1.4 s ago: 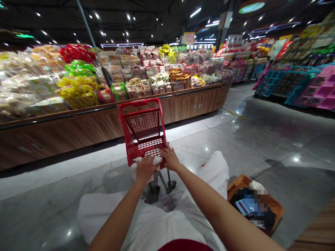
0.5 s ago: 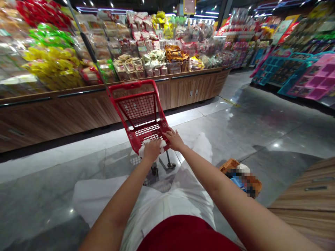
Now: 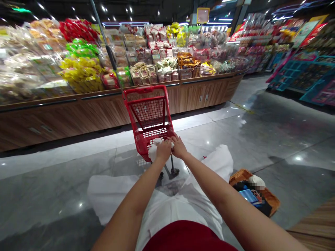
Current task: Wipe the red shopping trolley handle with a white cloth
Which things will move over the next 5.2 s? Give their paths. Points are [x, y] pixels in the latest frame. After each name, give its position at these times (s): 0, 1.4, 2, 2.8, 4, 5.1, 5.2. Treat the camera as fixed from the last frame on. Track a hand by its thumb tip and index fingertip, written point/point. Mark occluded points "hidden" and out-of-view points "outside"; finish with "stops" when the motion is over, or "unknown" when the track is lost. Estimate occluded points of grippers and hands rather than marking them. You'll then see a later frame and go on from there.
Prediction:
red shopping trolley: [152, 127] [154, 128] [156, 128] [160, 127] [155, 130] [152, 135] [153, 135]
white cloth: [158, 147] [150, 150] [154, 149] [162, 139] [162, 138] [127, 132] [121, 131]
left hand: [169, 146]/[170, 142] [157, 155]/[161, 147] [151, 154]/[161, 151] [171, 143]/[170, 137] [176, 137]/[173, 138] [139, 136]/[144, 131] [132, 135]/[136, 130]
right hand: [172, 149]/[167, 138] [171, 150]/[166, 146] [168, 153]/[162, 151] [173, 145]/[172, 144] [178, 143]/[177, 141] stops

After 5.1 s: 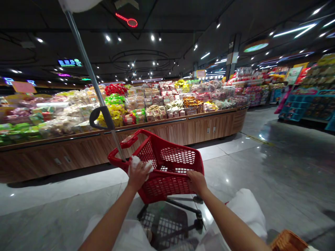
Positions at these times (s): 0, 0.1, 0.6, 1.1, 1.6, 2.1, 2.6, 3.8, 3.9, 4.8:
red shopping trolley: [161, 169] [162, 169] [159, 167] [162, 167] [164, 167] [166, 163] [177, 160] [171, 160] [170, 160] [168, 159]
white cloth: [138, 165] [133, 163] [167, 174] [140, 165] [139, 165] [120, 156] [146, 156] [154, 144] [154, 145] [157, 147]
left hand: [148, 169]/[154, 164] [142, 168]/[146, 163] [180, 175]/[182, 170] [151, 168]/[156, 163] [137, 174]/[147, 169] [125, 161]/[129, 152] [149, 164]/[154, 154] [152, 151]/[157, 144] [151, 151]/[157, 144] unknown
right hand: [190, 178]/[188, 177] [189, 178]/[187, 176] [188, 176]/[186, 176] [185, 172]/[182, 169] [181, 175]/[174, 167] [178, 170]/[175, 161] [156, 152]/[153, 156] [181, 153]/[179, 147] [169, 158]/[169, 154] [171, 154]/[171, 154]

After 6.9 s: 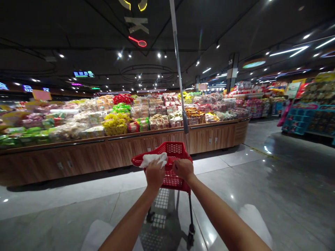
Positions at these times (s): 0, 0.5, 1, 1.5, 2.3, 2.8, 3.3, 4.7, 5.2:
red shopping trolley: [170, 167] [170, 168] [172, 172] [168, 173] [166, 171] [167, 172] [166, 173] [159, 182] [160, 181]
white cloth: [154, 160] [144, 158] [168, 164] [157, 171] [164, 168] [161, 169] [179, 167] [172, 175] [165, 180]
left hand: [163, 165]/[165, 160] [150, 159]/[150, 161] [168, 172]/[171, 166] [160, 168]/[162, 169] [164, 163]/[166, 169] [165, 168]/[166, 167] [183, 169]/[184, 165] [182, 170]/[183, 172] [171, 177]/[172, 177]
right hand: [175, 164]/[176, 167] [178, 164]/[178, 166] [172, 159]/[172, 161] [182, 158]/[180, 160] [168, 169]/[170, 172] [186, 169]/[187, 174] [194, 163]/[196, 169] [184, 169]/[186, 173] [186, 167]/[187, 172]

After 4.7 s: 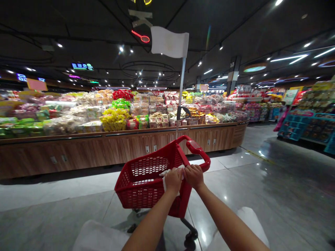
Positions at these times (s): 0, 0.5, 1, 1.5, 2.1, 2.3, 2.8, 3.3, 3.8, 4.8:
red shopping trolley: [158, 181] [159, 180] [161, 180] [159, 181] [163, 180] [162, 181] [168, 175] [173, 171] [182, 169] [177, 169]
white cloth: [172, 175] [164, 179] [146, 183] [172, 175] [148, 186] [162, 181] [136, 189] [151, 189] [165, 189] [162, 187]
left hand: [182, 170]/[183, 172] [170, 176]/[171, 177] [153, 184]/[154, 182] [183, 170]/[182, 173] [159, 185]/[159, 182] [172, 180]/[173, 174] [137, 196]/[143, 187] unknown
right hand: [184, 169]/[186, 173] [186, 168]/[187, 172] [188, 168]/[188, 172] [186, 168]/[187, 173] [188, 168]/[188, 172] [176, 178]/[174, 179] [179, 172]/[180, 172] [173, 184]/[172, 186] [174, 200]/[175, 200] [181, 196]/[185, 198]

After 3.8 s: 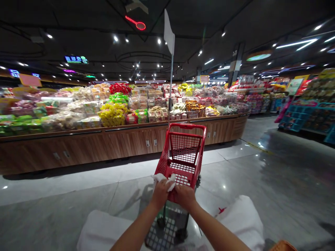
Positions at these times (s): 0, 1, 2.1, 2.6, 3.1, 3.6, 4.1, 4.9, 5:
red shopping trolley: [181, 162] [176, 161] [165, 166] [160, 167] [159, 172] [163, 169] [163, 164] [174, 163] [176, 163]
white cloth: [164, 181] [162, 179] [141, 160] [157, 166] [151, 169] [141, 167] [105, 157] [137, 156] [143, 156]
left hand: [167, 190]/[175, 182] [163, 186]/[169, 181] [143, 166]/[149, 160] [157, 172]/[163, 169] [158, 172]/[159, 167] [138, 174]/[145, 171] [110, 159]/[113, 155] [136, 164]/[146, 158] [144, 164]/[151, 155]
right hand: [174, 190]/[175, 191] [181, 187]/[184, 188] [184, 182]/[186, 186] [175, 176]/[174, 177] [176, 174]/[177, 174] [181, 170]/[181, 168] [180, 168]/[180, 164] [152, 159]/[152, 155] [156, 158]/[157, 158]

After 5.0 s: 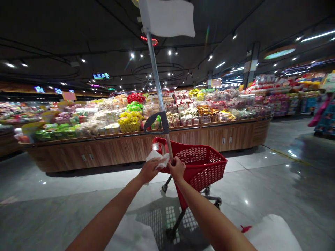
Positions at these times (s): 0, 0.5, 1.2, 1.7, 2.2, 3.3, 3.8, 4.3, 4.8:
red shopping trolley: [189, 169] [192, 169] [189, 165] [186, 166] [186, 164] [184, 166] [184, 164] [183, 167] [179, 168]
white cloth: [158, 160] [164, 155] [170, 155] [170, 157] [170, 154] [170, 157] [168, 156] [168, 159] [161, 158]
left hand: [159, 167]/[165, 159] [169, 158]/[170, 155] [179, 154]/[177, 155] [175, 156]/[175, 154] [175, 156]/[176, 154] [180, 161]/[181, 156] [171, 151]/[168, 154] [177, 162]/[179, 158] [163, 157]/[160, 163]
right hand: [170, 162]/[171, 162] [185, 167]/[188, 169] [184, 165]/[186, 159] [189, 165]/[190, 166] [190, 162]/[191, 164] [190, 161]/[192, 164] [189, 164]/[190, 166] [194, 163]/[194, 166] [194, 163]/[194, 164]

